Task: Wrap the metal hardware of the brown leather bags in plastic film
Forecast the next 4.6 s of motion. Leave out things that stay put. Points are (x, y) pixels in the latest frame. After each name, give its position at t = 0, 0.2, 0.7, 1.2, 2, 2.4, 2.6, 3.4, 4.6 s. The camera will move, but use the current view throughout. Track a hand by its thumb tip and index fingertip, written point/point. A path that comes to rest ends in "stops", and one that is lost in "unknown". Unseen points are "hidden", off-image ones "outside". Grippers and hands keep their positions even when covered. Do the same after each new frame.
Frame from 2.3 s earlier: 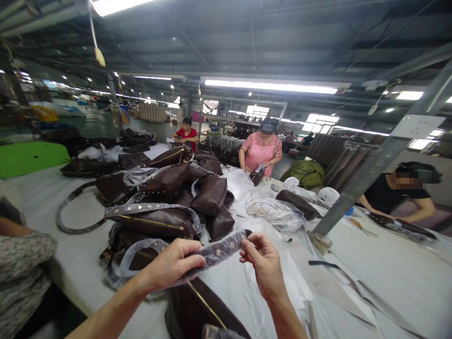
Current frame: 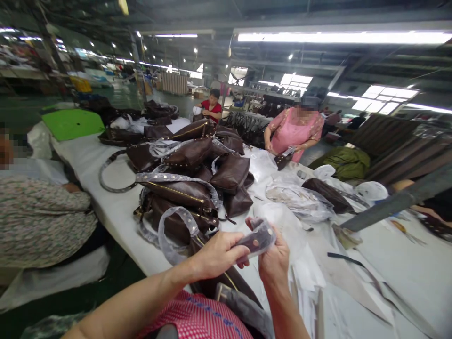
studded strap in plastic sleeve: (253, 242) (245, 241) (250, 244) (247, 254) (254, 247) (263, 247) (260, 249) (245, 243) (257, 258)
left hand: (245, 252)/(248, 258) (243, 247)/(244, 240) unknown
right hand: (256, 233)/(256, 222) (247, 231)/(245, 220) (253, 238)/(251, 238) (255, 246)/(247, 245) (269, 250)/(262, 249) (261, 250)/(260, 247) (256, 251)/(256, 245) (266, 257)/(269, 247) (253, 255)/(250, 249)

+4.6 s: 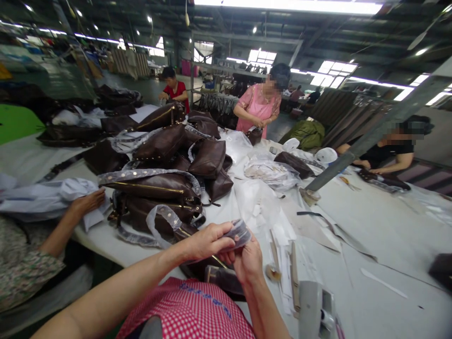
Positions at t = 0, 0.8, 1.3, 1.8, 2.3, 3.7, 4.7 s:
studded strap in plastic sleeve: (238, 234) (237, 247) (237, 253) (242, 248) (238, 243) (211, 215) (201, 212)
left hand: (237, 242)/(236, 244) (234, 254)/(236, 247) (237, 260)/(236, 255) (236, 254)/(238, 258) (230, 249)/(234, 248) (212, 216)/(215, 218) (207, 208)/(205, 213)
right hand: (234, 233)/(231, 228) (237, 235)/(234, 235) (240, 250)/(240, 239) (238, 243)/(241, 232) (234, 237)/(240, 231) (222, 213)/(223, 207) (214, 210)/(215, 200)

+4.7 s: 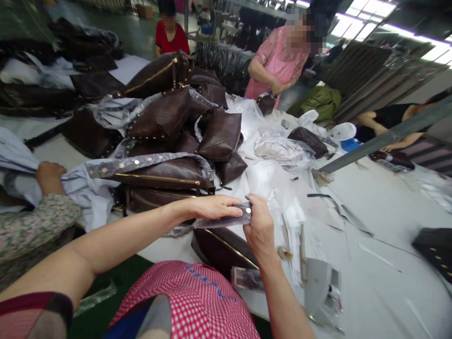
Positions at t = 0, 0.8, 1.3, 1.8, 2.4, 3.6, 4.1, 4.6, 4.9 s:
brown leather bag with gold zipper: (225, 250) (225, 250) (225, 250) (225, 250) (235, 252) (233, 247) (230, 250) stops
studded strap in plastic sleeve: (232, 216) (234, 212) (247, 248) (262, 267) (269, 290) (263, 288) (269, 283) (267, 290) (268, 290)
left hand: (243, 215)/(238, 218) (233, 215)/(237, 216) (246, 250)/(243, 251) (264, 272)/(251, 272) (276, 288)/(258, 286) (268, 287)/(259, 289) (270, 302)/(261, 293) (269, 307)/(259, 299) (270, 300)/(258, 292)
right hand: (246, 212)/(246, 199) (238, 212)/(242, 197) (261, 294)/(262, 286) (297, 302)/(295, 306) (286, 308)/(284, 316) (273, 291)/(267, 282) (278, 304)/(270, 275) (274, 314)/(268, 295) (278, 303)/(270, 285)

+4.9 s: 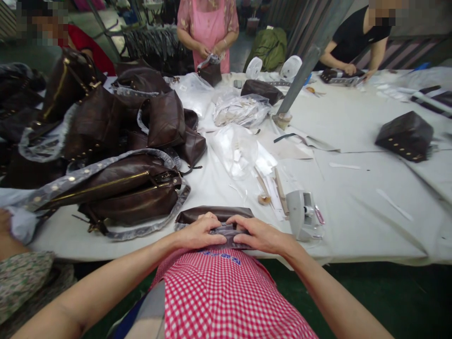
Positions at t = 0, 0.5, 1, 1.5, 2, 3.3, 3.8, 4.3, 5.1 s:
studded strap in plastic sleeve: (226, 234) (219, 241) (213, 236) (216, 237) (225, 231) hidden (225, 194) stops
left hand: (227, 241)/(220, 240) (210, 242)/(212, 247) (217, 235)/(219, 240) (223, 233)/(216, 239) (226, 236)/(219, 234) unknown
right hand: (234, 241)/(228, 230) (234, 241)/(224, 228) (226, 237)/(218, 224) (229, 236)/(223, 226) (232, 231)/(227, 224) (275, 195)/(274, 195) (274, 195)/(275, 196) (278, 193)/(274, 196) (278, 195)/(275, 197)

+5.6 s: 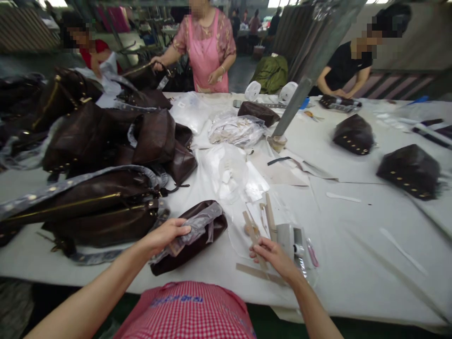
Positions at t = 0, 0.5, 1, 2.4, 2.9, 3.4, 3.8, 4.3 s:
brown leather bag with gold zipper: (191, 238) (181, 244) (178, 245) (188, 252) (188, 255) (190, 253) stops
studded strap in plastic sleeve: (192, 227) (180, 230) (178, 234) (192, 262) (193, 267) (193, 270) (191, 272) (194, 267)
tan paper strip: (255, 241) (209, 253) (200, 251) (198, 256) (200, 259) (201, 266) (201, 268) (202, 272)
left hand: (192, 230)/(189, 235) (184, 229)/(181, 230) (185, 233)/(183, 234) (202, 263)/(200, 257) (198, 264)/(203, 246) (195, 268)/(197, 264) (198, 264)/(195, 266) (201, 277)/(196, 269)
right hand: (251, 244)/(253, 250) (218, 266)/(221, 276) (202, 256)/(205, 265) (202, 270)/(200, 271) (201, 269)/(200, 265) (204, 271)/(205, 272) (204, 271)/(204, 273) (205, 266)/(208, 270)

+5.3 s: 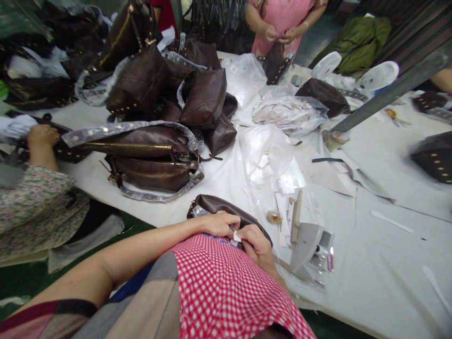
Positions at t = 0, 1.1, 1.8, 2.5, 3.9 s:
studded strap in plastic sleeve: (230, 232) (249, 224) (255, 224) (252, 218) (253, 220)
tan paper strip: (236, 236) (241, 222) (246, 222) (246, 216) (247, 220)
left hand: (233, 239)/(234, 233) (240, 225)/(241, 222) (248, 226)/(246, 222) (248, 218)/(248, 215) (248, 220)/(245, 219)
right hand: (243, 237)/(235, 241) (344, 266)/(338, 263) (323, 260)/(323, 268) unknown

